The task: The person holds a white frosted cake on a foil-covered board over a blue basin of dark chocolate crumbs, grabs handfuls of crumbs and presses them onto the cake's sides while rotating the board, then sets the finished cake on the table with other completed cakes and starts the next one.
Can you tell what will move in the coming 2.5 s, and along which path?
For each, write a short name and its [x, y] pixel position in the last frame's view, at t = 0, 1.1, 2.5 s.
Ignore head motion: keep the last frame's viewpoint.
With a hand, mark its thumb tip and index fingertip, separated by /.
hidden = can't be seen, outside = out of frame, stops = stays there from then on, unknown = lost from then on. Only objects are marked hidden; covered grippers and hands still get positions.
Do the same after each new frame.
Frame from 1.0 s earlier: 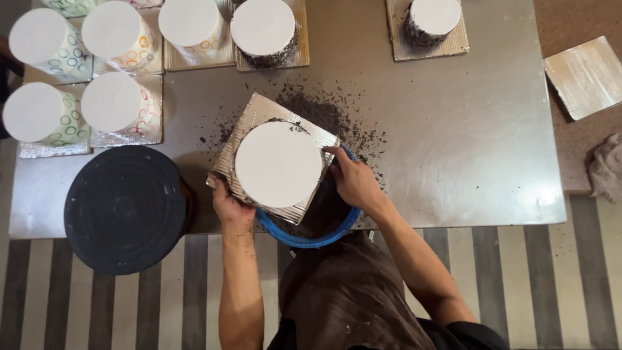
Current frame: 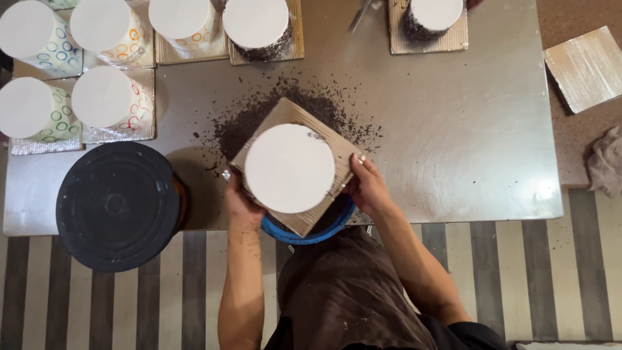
white frosted cake with chocolate crumb sides on foil board: [290, 168] [490, 135] hidden
blue basin of chocolate crumbs: [306, 196] [306, 196] [317, 170]
left hand: [229, 167]/[254, 155] [269, 193]/[260, 184] [349, 175]/[310, 175]
right hand: [354, 155]/[343, 150] [503, 188]/[525, 187] [342, 146]/[330, 132]

